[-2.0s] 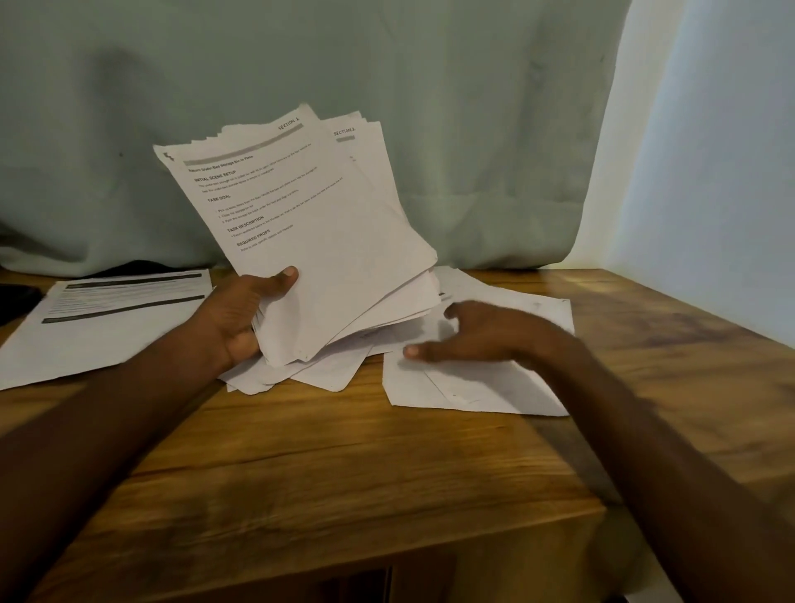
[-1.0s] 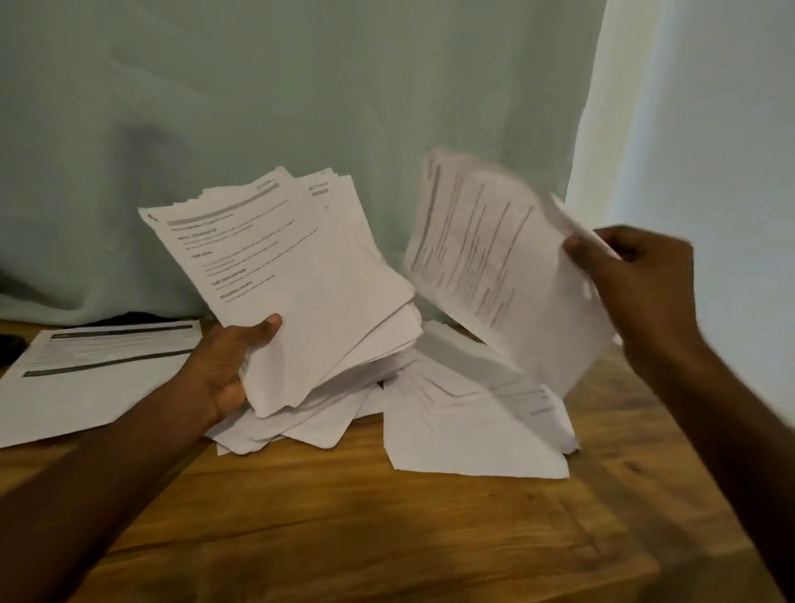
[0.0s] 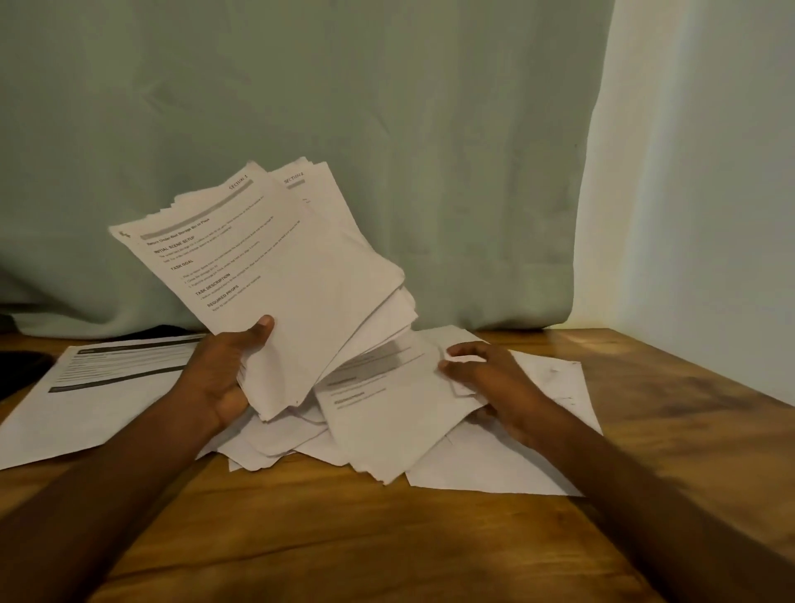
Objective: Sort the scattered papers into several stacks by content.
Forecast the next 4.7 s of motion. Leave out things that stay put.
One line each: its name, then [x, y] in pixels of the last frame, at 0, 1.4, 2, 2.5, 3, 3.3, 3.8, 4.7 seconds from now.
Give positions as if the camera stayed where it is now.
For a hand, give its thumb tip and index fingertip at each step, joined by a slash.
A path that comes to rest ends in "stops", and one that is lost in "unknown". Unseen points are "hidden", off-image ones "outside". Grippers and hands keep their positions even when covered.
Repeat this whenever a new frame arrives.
thick bundle of printed papers: [281, 283] [329, 276] [322, 279] [280, 264] [337, 288] [343, 290] [325, 289] [327, 286]
printed sheet with ragged corner: [397, 400] [339, 449] stops
printed sheet with grey header: hidden [513, 287] [507, 266] [417, 380] [425, 398] stops
printed sheet with grey header: hidden hidden hidden hidden hidden hidden [500, 299] [514, 264]
left hand: [270, 322]/[270, 310] [332, 314]/[335, 309] [321, 315]/[326, 314] [290, 303]/[279, 304] [333, 323]/[329, 320] [336, 326]/[331, 320] [329, 319]/[329, 324] [328, 320]/[332, 322]
right hand: [439, 364]/[446, 354] [567, 322]/[556, 321] [561, 329]/[554, 315] [482, 362]/[476, 377] [484, 388]/[511, 384] [477, 392]/[512, 384] [561, 340]/[551, 341] [568, 337]/[543, 341]

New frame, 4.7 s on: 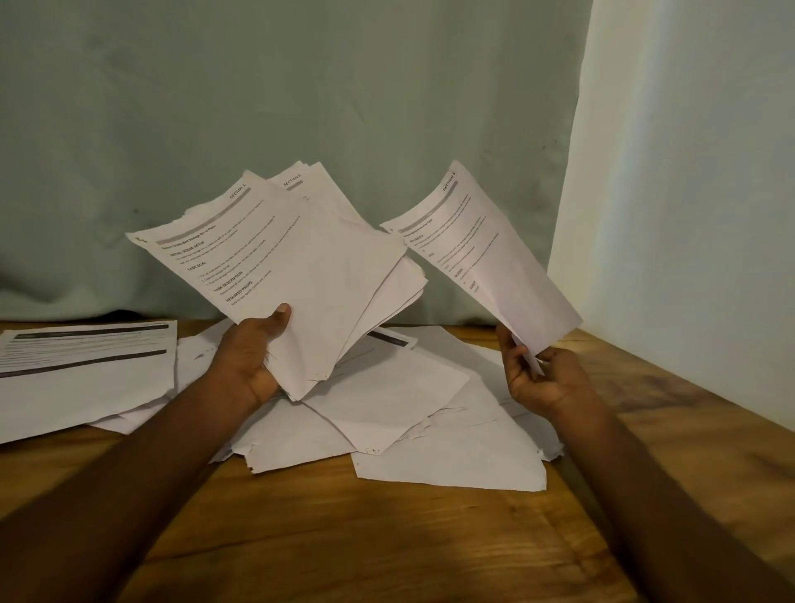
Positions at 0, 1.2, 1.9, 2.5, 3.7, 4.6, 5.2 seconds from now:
thick bundle of printed papers: [292, 274] [291, 272] [306, 278] [301, 281] [221, 257] [263, 256] [297, 271]
printed sheet with grey header: [484, 259] [386, 383] [396, 391] [348, 413] [348, 413] hidden hidden
left hand: [291, 309]/[296, 310] [292, 308]/[292, 303] [300, 316]/[297, 301] [298, 316]/[296, 306] [234, 296]/[241, 291] [264, 297]/[272, 301] [294, 316]/[295, 302]
right hand: [532, 332]/[508, 336] [470, 376]/[501, 390] [455, 384]/[468, 385] [461, 381]/[483, 370] [449, 356]/[456, 355] [451, 351]/[438, 354] [481, 378]/[503, 372]

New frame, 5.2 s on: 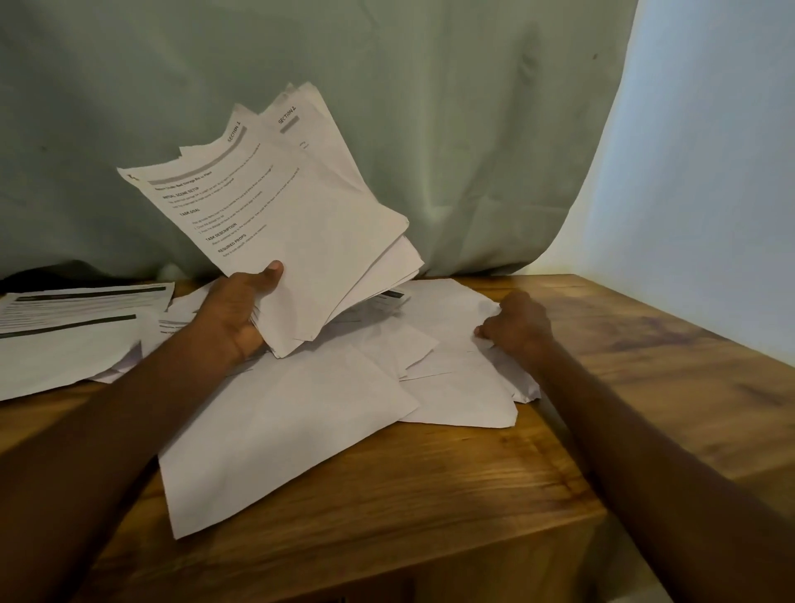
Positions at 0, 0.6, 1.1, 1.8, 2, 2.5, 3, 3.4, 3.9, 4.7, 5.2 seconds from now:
thick bundle of printed papers: [283, 221] [169, 146] [233, 192] [274, 223] [275, 218] [280, 220] [292, 234] [293, 234] [193, 177] [237, 193] [251, 197]
Clean Glasses title sheet: hidden [370, 298] [397, 361] [402, 367] [419, 340] [101, 534] stops
Breaker Toggle printed sheet: hidden hidden hidden hidden hidden hidden [463, 317] [464, 296] [325, 328] [353, 348] [288, 459]
left hand: [284, 268]/[284, 254] [197, 203]/[201, 195] [238, 235]/[245, 249] [271, 266]/[273, 257] [270, 261]/[273, 253] [270, 257]/[270, 242] [283, 273]/[285, 257] [283, 271]/[283, 256] [211, 223]/[217, 218] [242, 236]/[252, 246] [257, 240]/[262, 236]
right hand: [477, 324]/[498, 317] [352, 378]/[311, 362] [498, 283]/[489, 276] [442, 336]/[470, 316] [457, 300]/[459, 286] [385, 313]/[380, 316] [436, 336]/[470, 331] [513, 288]/[520, 256] [344, 364]/[333, 333] [389, 315]/[396, 289] [481, 306]/[475, 301]

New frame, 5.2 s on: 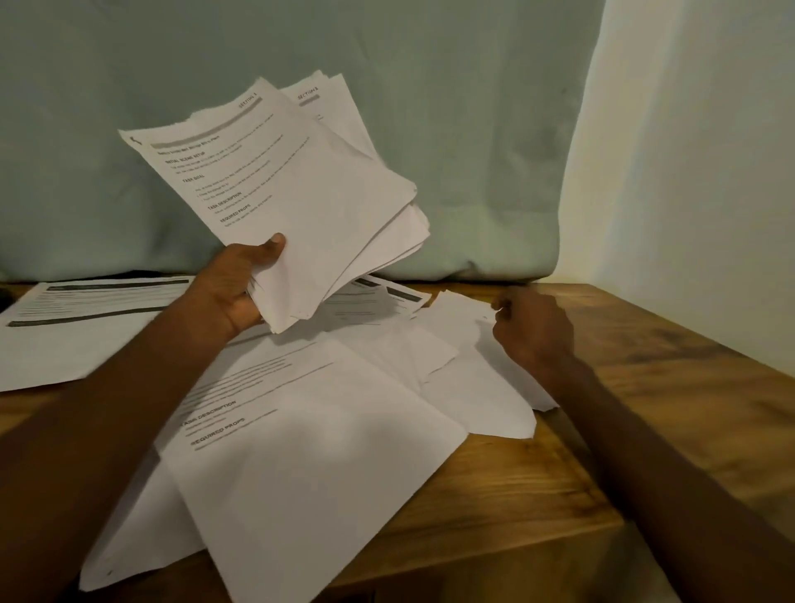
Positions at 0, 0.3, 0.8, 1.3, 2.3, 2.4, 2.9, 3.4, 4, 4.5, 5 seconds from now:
thick bundle of printed papers: [286, 199] [319, 221] [313, 217] [157, 145] [178, 171] [175, 172] [192, 185] [272, 210] [304, 239] [291, 227] [264, 213]
printed sheet with curled edge: [478, 367] [489, 369] [501, 313] [330, 329] [347, 275] [352, 264] [353, 263] [339, 386] stops
stapled printed sheet: hidden hidden hidden [512, 326] [512, 326] [512, 326] [512, 326] [512, 326] [501, 330] [502, 253] [474, 205]
left hand: [289, 241]/[294, 236] [311, 260]/[314, 247] [307, 253]/[308, 247] [183, 197]/[189, 194] [191, 218]/[196, 214] [189, 220]/[190, 209] [203, 228]/[211, 228] [265, 246]/[267, 248] [294, 271]/[292, 259] [282, 261]/[284, 252] [263, 247]/[271, 245]
right hand: [502, 314]/[496, 308] [452, 344]/[495, 324] [527, 288]/[558, 226] [279, 381]/[274, 306] [401, 249]/[406, 247] [405, 244]/[408, 245] [406, 244]/[407, 247] [408, 283]/[400, 292] [446, 320]/[488, 306] [507, 257]/[512, 256] [498, 240]/[486, 229]

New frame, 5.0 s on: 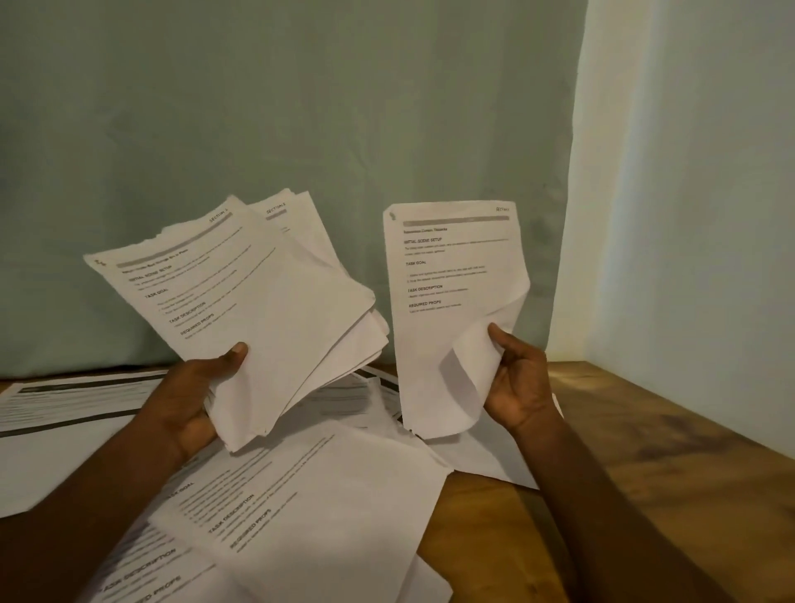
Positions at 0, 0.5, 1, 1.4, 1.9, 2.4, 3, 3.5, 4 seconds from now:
thick bundle of printed papers: [248, 313] [240, 311] [269, 270] [275, 282] [261, 294] [284, 312] [316, 365] [327, 372] [287, 353]
stapled printed sheet: [453, 311] [429, 309] [411, 240] [406, 271] [423, 313] [431, 322] hidden hidden hidden
stapled printed sheet: [491, 450] [491, 450] [491, 450] [491, 450] [491, 450] [491, 450] [491, 450] [499, 429] [499, 303]
left hand: [245, 348]/[253, 345] [239, 346]/[249, 338] [264, 341]/[271, 317] [268, 344]/[273, 317] [256, 345]/[262, 320] [271, 347]/[274, 325] [298, 386]/[292, 365] [299, 400]/[306, 383] [263, 379]/[272, 360]
right hand: [485, 333]/[472, 320] [467, 328]/[456, 316] [428, 322]/[416, 296] [419, 311]/[395, 311] [459, 320]/[452, 305] [436, 318]/[430, 302] [452, 348]/[448, 368] [438, 424]/[479, 403] [489, 310]/[487, 310]

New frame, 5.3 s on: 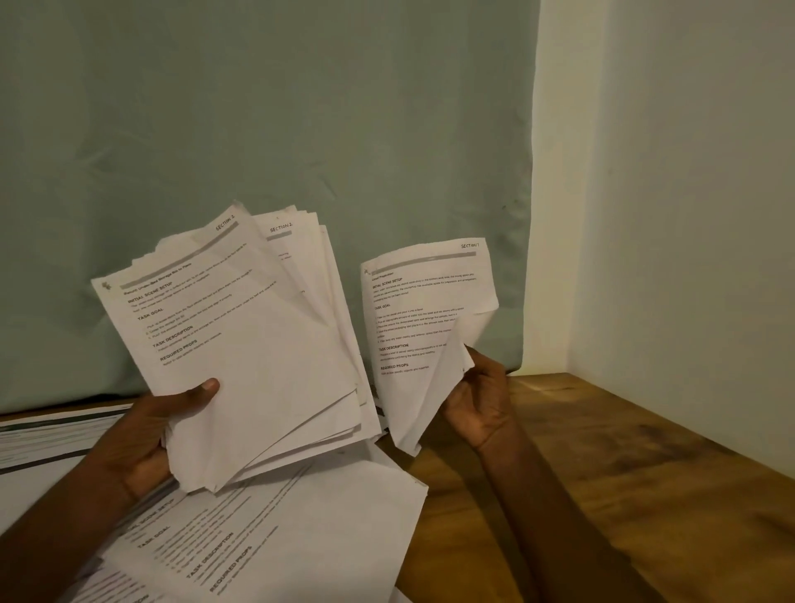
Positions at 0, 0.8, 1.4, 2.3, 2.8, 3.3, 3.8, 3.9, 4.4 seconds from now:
thick bundle of printed papers: [238, 348] [255, 350] [312, 361] [11, 380] [78, 359] [45, 353] [32, 351] [38, 354] [88, 358]
printed sheet with curled edge: [280, 532] [280, 532] [280, 532] [233, 586] [244, 595] [283, 565] [295, 548] [301, 550] [336, 486]
stapled printed sheet: [425, 329] [433, 433] stops
left hand: [211, 391]/[217, 363] [240, 381]/[235, 362] [270, 378]/[267, 344] outside [65, 378]/[68, 367] [35, 377]/[39, 362] [21, 380]/[14, 365] [24, 381]/[16, 366] [70, 389]/[65, 373]
right hand: [448, 349]/[433, 326] [488, 337]/[484, 317] [365, 332]/[368, 320] [199, 468]/[231, 438] [199, 479]/[233, 444] [241, 445]/[267, 416] [249, 454]/[309, 423] [250, 490]/[313, 430] [304, 451]/[370, 402]

